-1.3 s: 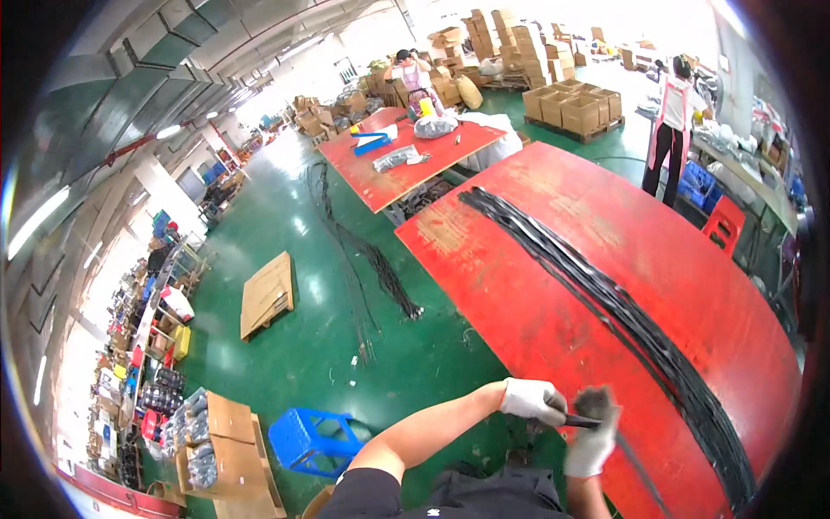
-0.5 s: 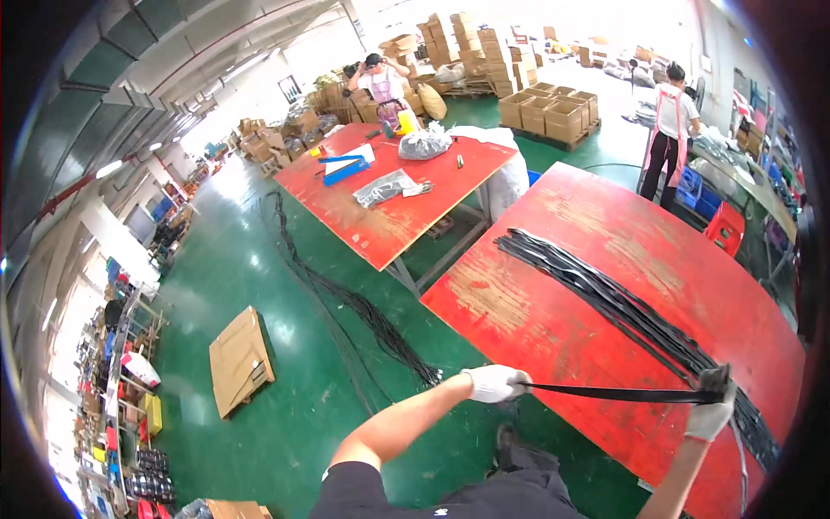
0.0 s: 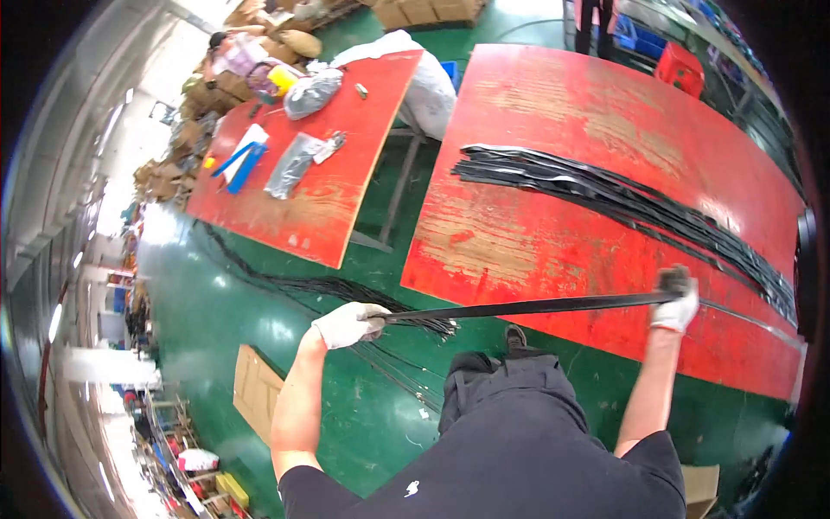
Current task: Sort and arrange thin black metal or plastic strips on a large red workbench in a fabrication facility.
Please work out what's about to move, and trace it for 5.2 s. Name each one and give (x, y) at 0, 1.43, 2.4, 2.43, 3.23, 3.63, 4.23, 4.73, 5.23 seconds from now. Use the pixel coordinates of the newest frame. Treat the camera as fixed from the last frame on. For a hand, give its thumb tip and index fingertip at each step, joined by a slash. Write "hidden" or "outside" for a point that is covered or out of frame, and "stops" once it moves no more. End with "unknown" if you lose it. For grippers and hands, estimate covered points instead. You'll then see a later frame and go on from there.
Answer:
long thin black strip: (584, 304) (539, 280) (534, 283) (535, 284) (635, 326) (664, 326) (663, 326) (654, 326) (651, 324)
left hand: (385, 324)/(395, 322) (428, 262)/(427, 266) (428, 255)/(425, 253) (428, 255)/(425, 253) (418, 247)/(418, 247) (419, 239)/(417, 242) (437, 236)/(436, 240) (427, 233)/(427, 237) (424, 204)/(424, 205)
right hand: (692, 280)/(682, 268) (439, 259)/(452, 249) (439, 253)/(449, 263) (439, 253)/(449, 263) (552, 368)/(559, 367) (562, 395)/(561, 400) (548, 365)/(550, 366) (547, 365)/(549, 368) (542, 380)/(543, 384)

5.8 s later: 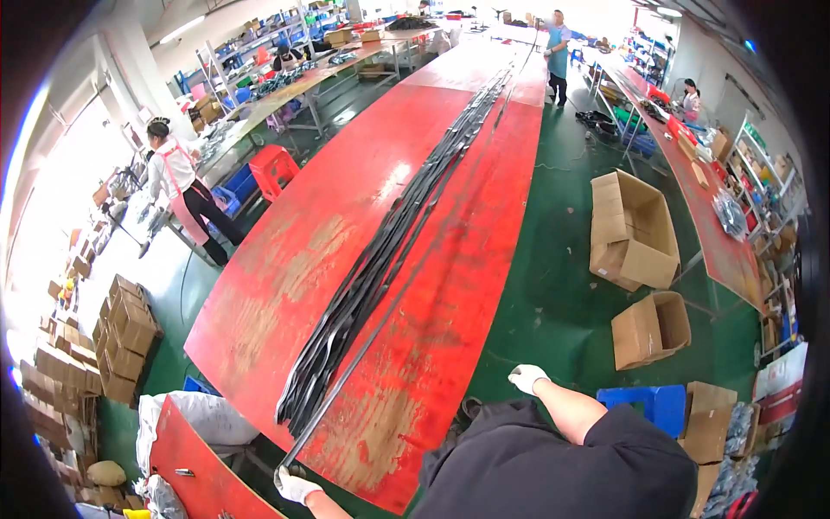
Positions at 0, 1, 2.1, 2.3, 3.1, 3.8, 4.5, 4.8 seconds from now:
left hand: (279, 469)/(278, 466) (302, 452)/(306, 454) (491, 185)/(480, 182) (513, 150)/(505, 147) (540, 108)/(536, 107) (543, 75)/(541, 74) stops
right hand: (509, 380)/(513, 377) (565, 376)/(568, 377) (597, 245)/(597, 254) (609, 220)/(609, 226) (601, 139)/(602, 143) (590, 101)/(589, 103) (562, 59)/(561, 59) (561, 55)/(563, 59)

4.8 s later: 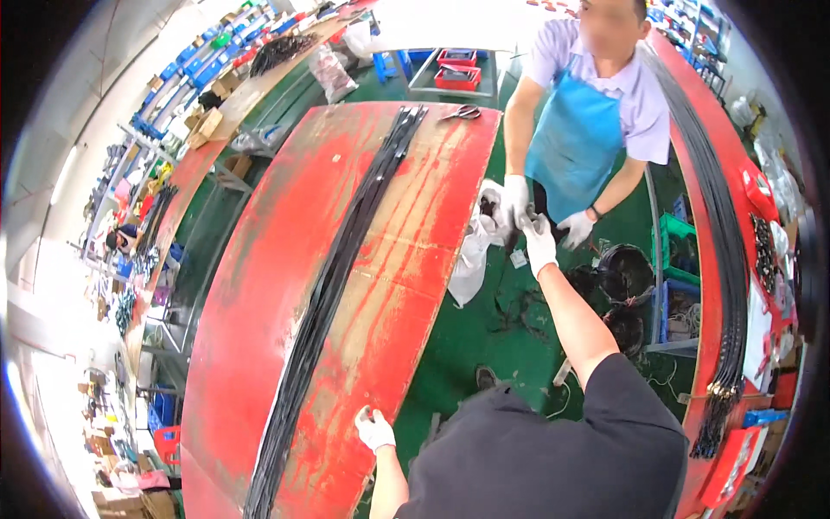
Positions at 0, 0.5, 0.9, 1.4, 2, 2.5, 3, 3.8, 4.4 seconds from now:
long thin black strip: (538, 208) (507, 259) (506, 273) (451, 346) (352, 477) outside outside outside outside
left hand: (376, 411)/(367, 408) (421, 383)/(408, 376) (500, 306)/(488, 299) (456, 357)/(461, 361) outside outside outside outside outside
right hand: (523, 218)/(536, 215) (488, 281)/(482, 287) (462, 356)/(467, 358) (449, 310)/(433, 327) (354, 265)/(336, 283) outside (249, 501)/(250, 507) outside outside

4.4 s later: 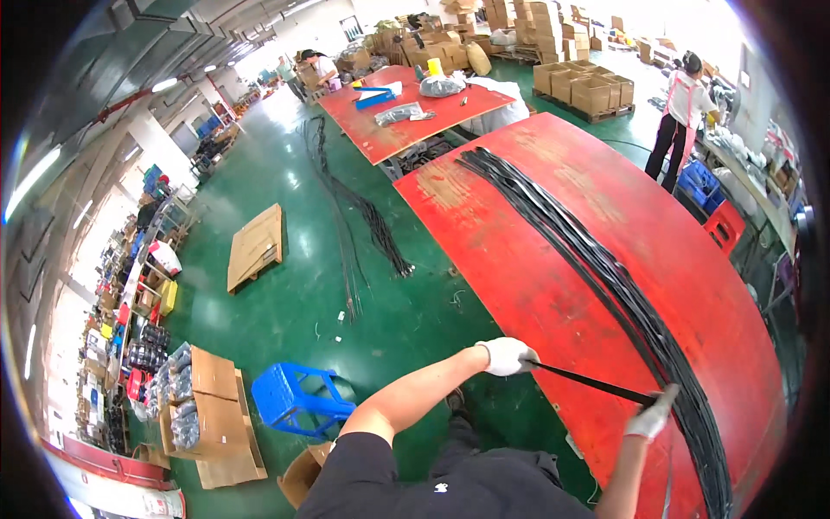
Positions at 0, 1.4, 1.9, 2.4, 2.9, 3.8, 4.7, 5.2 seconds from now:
long thin black strip: (610, 388) (439, 207) (432, 197) (434, 203) (434, 203) (459, 217) (547, 340) (545, 340)
left hand: (528, 369)/(533, 365) (417, 185)/(415, 190) (414, 181)/(416, 188) (420, 187)/(418, 189) (419, 187)/(415, 191) (419, 185)/(419, 187) (451, 189)/(449, 190) (457, 190)/(455, 192)
right hand: (678, 389)/(658, 399) (454, 195)/(466, 202) (438, 204)/(438, 212) (437, 206)/(441, 215) (438, 207)/(440, 215) (471, 233)/(478, 234) (418, 315)/(418, 323) (443, 283)/(446, 293)

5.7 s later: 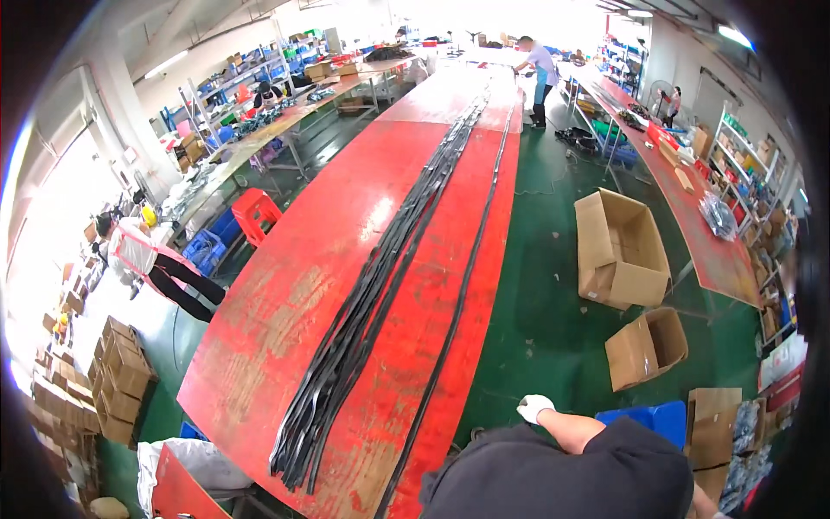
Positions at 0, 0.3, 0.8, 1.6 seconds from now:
long thin black strip: (460, 301) (458, 311) (461, 299) (456, 321)
left hand: (340, 495)/(343, 497) (340, 500)/(344, 502) (342, 503)/(347, 505) outside

